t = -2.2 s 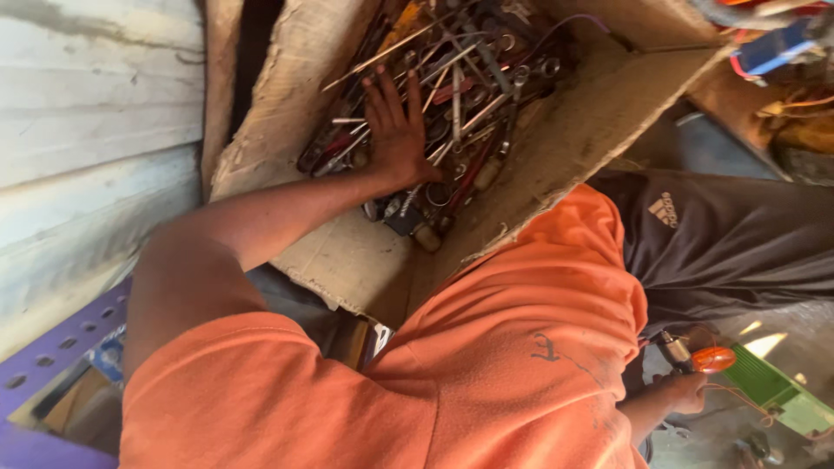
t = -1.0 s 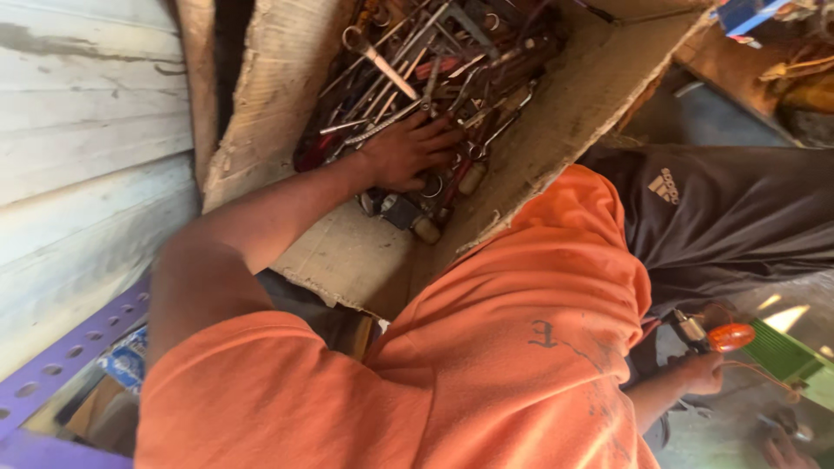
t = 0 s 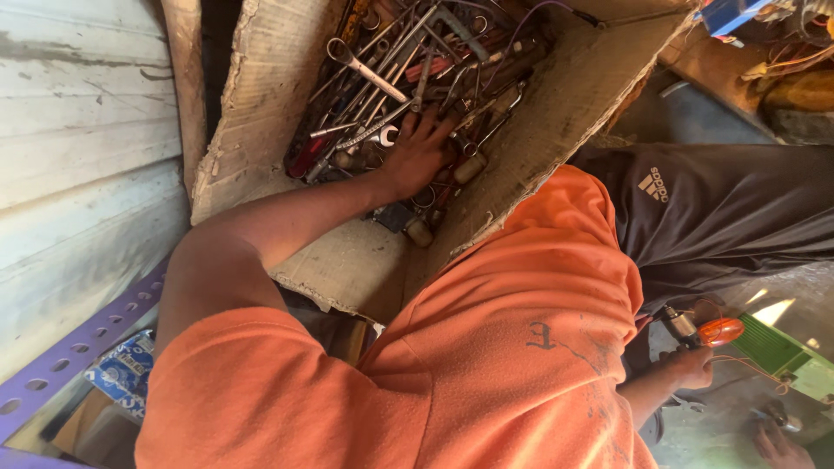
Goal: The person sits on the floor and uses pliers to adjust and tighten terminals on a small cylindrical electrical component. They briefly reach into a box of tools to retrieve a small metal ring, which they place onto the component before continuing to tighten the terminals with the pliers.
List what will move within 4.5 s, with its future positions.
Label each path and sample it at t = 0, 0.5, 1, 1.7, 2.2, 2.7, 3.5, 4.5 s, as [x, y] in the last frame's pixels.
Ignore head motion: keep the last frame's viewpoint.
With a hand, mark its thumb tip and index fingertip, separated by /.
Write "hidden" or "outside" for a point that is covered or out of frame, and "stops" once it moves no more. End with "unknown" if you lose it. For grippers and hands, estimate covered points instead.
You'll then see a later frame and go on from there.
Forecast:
black and silver cylindrical electrical component: [679, 324] [719, 344] [713, 350] [693, 315] [647, 314] [600, 323] [586, 324] [590, 325]
small metal ring washer: hidden hidden [499, 171] [526, 166] hidden hidden hidden hidden
pile of metal wrenches and hand tools: [404, 85] [404, 85] [404, 85] [404, 85] [404, 85] [404, 85] [378, 116] [378, 100]
left hand: [440, 168]/[447, 162] [438, 155]/[443, 151] [490, 161]/[497, 160] [523, 167]/[535, 157] [341, 81]/[348, 77] [384, 156]/[397, 155] [385, 117]/[379, 67] [400, 95]/[400, 85]
right hand: [717, 342]/[704, 340] [759, 355]/[747, 362] [734, 359]/[742, 359] [708, 331]/[716, 329] [664, 327]/[664, 323] [617, 334]/[614, 333] [606, 337]/[603, 338] [602, 329]/[599, 329]

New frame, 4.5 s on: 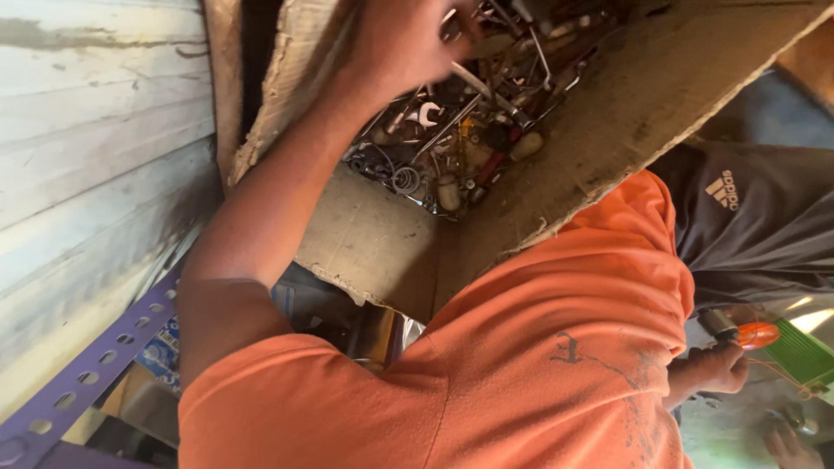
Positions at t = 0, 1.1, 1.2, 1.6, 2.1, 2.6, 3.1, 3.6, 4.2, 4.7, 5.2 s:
black and silver cylindrical electrical component: [717, 323] [717, 317] [725, 318] [795, 318] outside outside outside outside outside outside outside
pile of metal wrenches and hand tools: [450, 85] [431, 99] [431, 99] [431, 99] [431, 99] hidden hidden hidden hidden hidden hidden
left hand: [475, 73]/[475, 61] [418, 190]/[415, 191] [416, 197]/[412, 198] [474, 219]/[459, 196] outside outside outside outside outside outside [833, 328]/outside
right hand: [735, 329]/[730, 329] [746, 332]/[744, 330] [749, 331]/[747, 329] [806, 321]/[820, 325] outside outside outside outside outside outside outside

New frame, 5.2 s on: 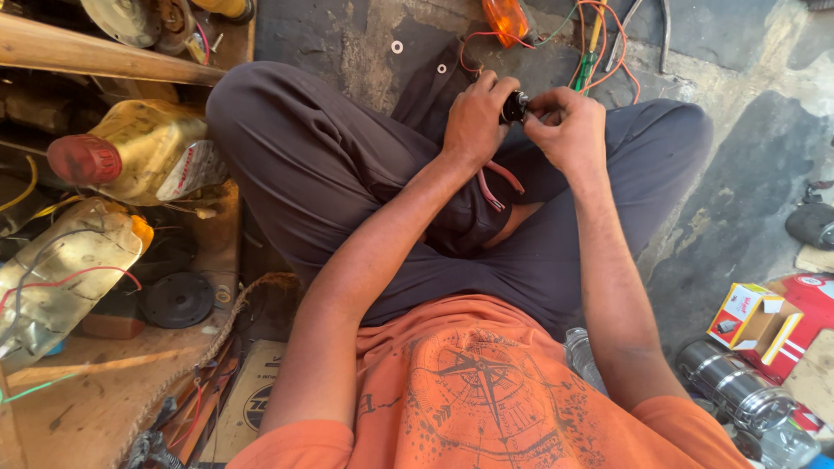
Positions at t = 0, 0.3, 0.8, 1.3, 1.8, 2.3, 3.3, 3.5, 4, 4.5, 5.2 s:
black and silver cylindrical electrical component: [513, 107] [512, 106] [506, 89] [411, 49] [450, 72] [498, 100] [501, 97] [504, 99] [501, 98] [510, 102] [510, 101]
small metal ring washer: [442, 69] [442, 69] [442, 69] [464, 74] [492, 81] [530, 91] [520, 91] [523, 93] [520, 92] [528, 97] [528, 97]
small metal nut: hidden hidden hidden hidden hidden hidden hidden [565, 115] [583, 99] [586, 105] [594, 106]
thin red wire with ring terminal: [463, 55] [463, 55] [536, 127] [535, 128] [534, 130] [533, 132] [549, 138] [545, 136] stops
left hand: [506, 119]/[515, 86] [504, 123]/[515, 87] [519, 102]/[503, 74] [444, 48]/[435, 33] [482, 82]/[456, 55] [524, 113]/[505, 76] [531, 113]/[518, 82] [533, 114]/[520, 85] [535, 112]/[521, 86] stops
right hand: [531, 117]/[536, 107] [531, 118]/[534, 104] [540, 98]/[550, 86] [477, 83]/[479, 69] [480, 69]/[486, 59] [533, 99]/[536, 78] [585, 107]/[595, 69] [579, 112]/[588, 81] [578, 110]/[584, 79] [584, 106]/[569, 90] [612, 113]/[577, 89]

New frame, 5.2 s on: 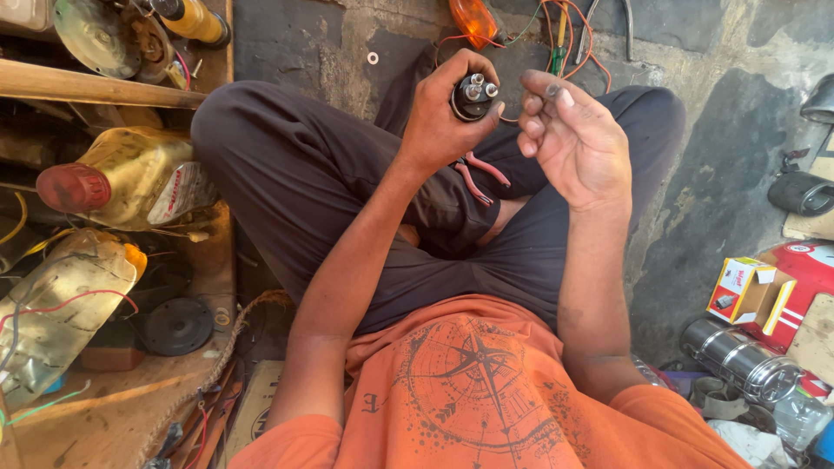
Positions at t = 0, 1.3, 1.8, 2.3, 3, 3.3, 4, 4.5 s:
black and silver cylindrical electrical component: [473, 96] [481, 109] [481, 108] [482, 109] [484, 110] stops
small metal nut: [553, 91] [502, 103] [501, 103] [502, 104] [503, 106] [507, 107] stops
left hand: [499, 106]/[487, 82] [511, 116]/[496, 89] [509, 116]/[496, 88] [510, 117]/[495, 90] [512, 119]/[497, 90] [511, 119]/[500, 91] stops
right hand: [569, 96]/[535, 78] [499, 117]/[508, 92] [501, 114]/[508, 90] [511, 106]/[512, 96] [510, 104]/[512, 93] [516, 106]/[519, 90] [507, 124]/[513, 101] [505, 126]/[515, 104]

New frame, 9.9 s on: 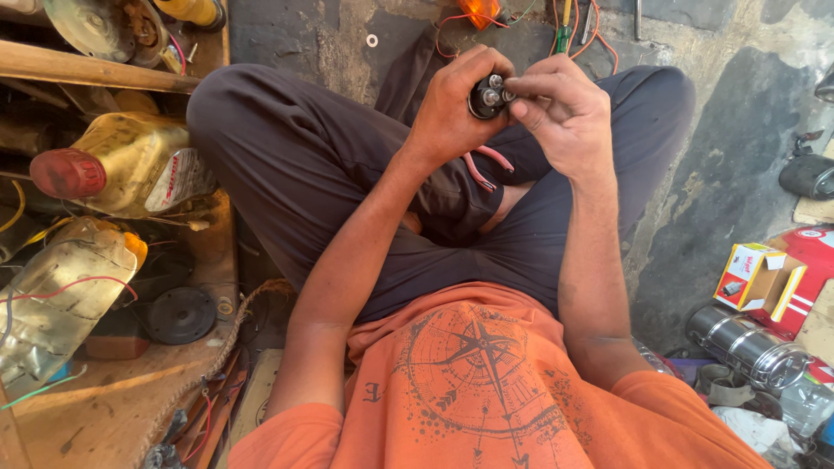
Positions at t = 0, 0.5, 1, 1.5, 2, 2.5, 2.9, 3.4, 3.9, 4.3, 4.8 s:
black and silver cylindrical electrical component: [489, 96] [488, 100] [490, 102] [489, 99] [486, 102] [460, 75] [471, 47] [468, 76] [477, 104] [477, 109] [478, 111]
pink-handled needle-nose pliers: [483, 163] [483, 163] [483, 163] [483, 163] [483, 163] [483, 163] [477, 161] [663, 104] [587, 128] stops
small metal nut: [508, 95] [507, 97] [508, 100] [508, 96] [504, 100] [479, 69] hidden hidden hidden hidden hidden
thin red wire with ring terminal: hidden hidden hidden hidden hidden [505, 102] [524, 112] [530, 102] stops
left hand: [518, 103]/[503, 76] [517, 108]/[504, 80] [516, 109]/[504, 82] [515, 112]/[504, 83] [513, 115]/[497, 85] [474, 78]/[469, 56] [492, 72]/[483, 34] [487, 89]/[479, 68] [486, 120]/[490, 98] [485, 127]/[489, 106] [484, 130]/[489, 108]
right hand: [511, 108]/[518, 84] [507, 109]/[516, 86] [506, 109]/[518, 87] [510, 108]/[517, 86] [502, 111]/[510, 91] [482, 139]/[499, 133] [475, 177]/[480, 164] [602, 161]/[593, 138] [572, 134]/[574, 108] stops

